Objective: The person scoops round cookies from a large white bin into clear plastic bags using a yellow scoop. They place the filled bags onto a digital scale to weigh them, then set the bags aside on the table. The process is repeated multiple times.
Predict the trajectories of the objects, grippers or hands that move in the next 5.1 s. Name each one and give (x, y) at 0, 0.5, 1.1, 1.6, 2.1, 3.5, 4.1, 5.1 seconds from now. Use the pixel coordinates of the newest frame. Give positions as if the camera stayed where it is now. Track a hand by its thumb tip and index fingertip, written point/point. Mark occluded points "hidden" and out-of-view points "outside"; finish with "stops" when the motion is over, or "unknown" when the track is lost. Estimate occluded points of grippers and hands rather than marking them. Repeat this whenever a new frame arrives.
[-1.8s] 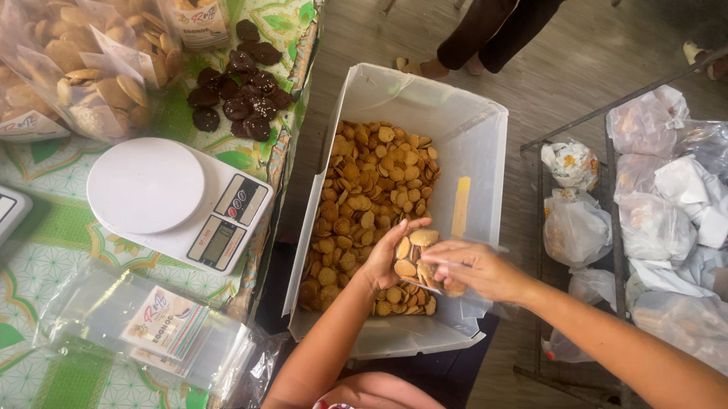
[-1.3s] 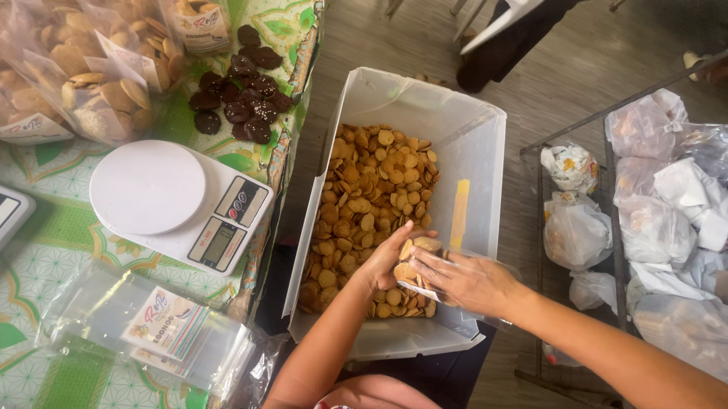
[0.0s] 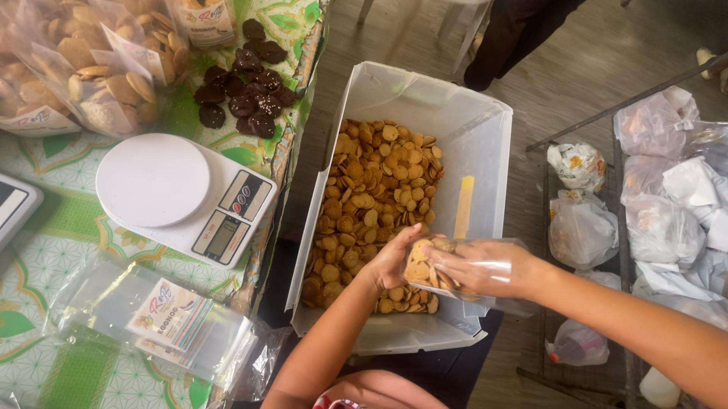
left hand: (418, 223)/(446, 238) (406, 215)/(440, 229) (420, 231)/(445, 237) (423, 230)/(443, 243) (413, 217)/(440, 231) (423, 235)/(440, 232) (423, 231)/(446, 251) (427, 235)/(450, 259)
right hand: (454, 280)/(423, 246) (460, 268)/(441, 249) (446, 272)/(427, 257) (448, 301)/(412, 281) (463, 254)/(455, 242) (438, 277)/(444, 271) (444, 269)/(436, 259) (429, 282)/(432, 280)

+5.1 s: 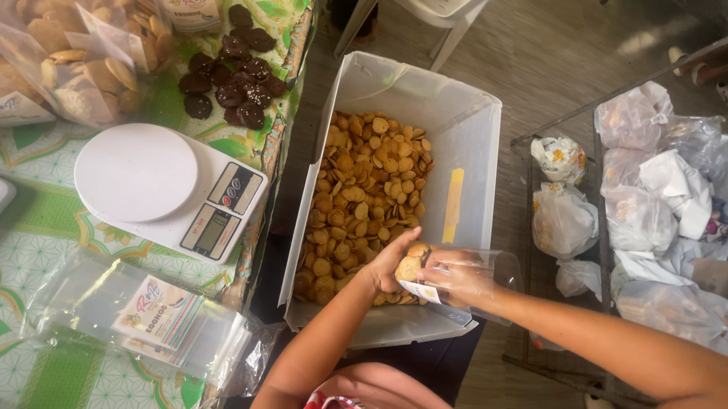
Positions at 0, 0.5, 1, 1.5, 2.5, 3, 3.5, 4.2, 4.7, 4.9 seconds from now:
clear plastic bag of cookies: (442, 274) (438, 267) (435, 260) (434, 267) (428, 251) (430, 249) (426, 252) (421, 258) (425, 245) (424, 245)
left hand: (420, 229)/(442, 253) (413, 223)/(437, 237) (407, 219)/(432, 230) (408, 224)/(438, 238) (392, 216)/(417, 215) (391, 216)/(417, 214) (394, 219)/(421, 215) (400, 216)/(431, 232) (394, 219)/(412, 213) (393, 215)/(416, 214)
right hand: (422, 276)/(424, 274) (435, 287)/(429, 260) (442, 270)/(430, 251) (419, 281)/(430, 277) (437, 266)/(449, 251) (435, 272)/(437, 257) (412, 252)/(419, 261) (416, 271)/(421, 266) (438, 255)/(450, 252) (447, 249)/(455, 248)

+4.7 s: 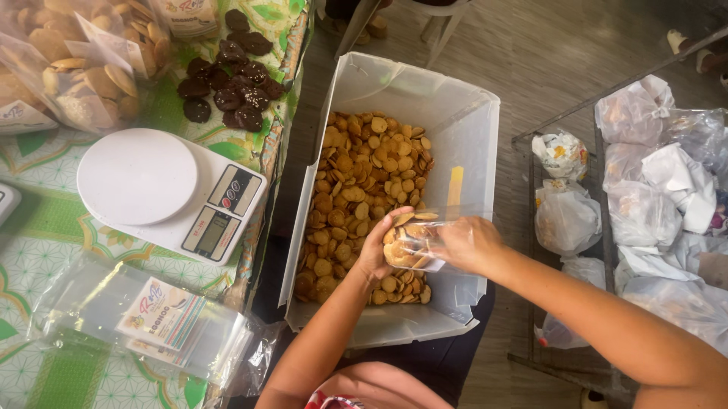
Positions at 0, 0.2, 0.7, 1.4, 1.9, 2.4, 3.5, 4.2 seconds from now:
clear plastic bag of cookies: (423, 241) (422, 241) (429, 269) (429, 258) (420, 239) (418, 237) (426, 249) (423, 247)
left hand: (391, 216)/(409, 209) (390, 212)/(413, 211) (412, 221)/(437, 245) (405, 223)/(426, 220) (384, 212)/(407, 205) (381, 213)/(400, 202) (399, 223)/(415, 207) (397, 221)/(413, 209)
right hand: (436, 250)/(448, 247) (445, 244)/(453, 243) (453, 280)/(455, 279) (433, 262)/(434, 250) (461, 229)/(459, 222) (444, 216)/(446, 215) (440, 242)/(433, 218) (439, 238)/(431, 215)

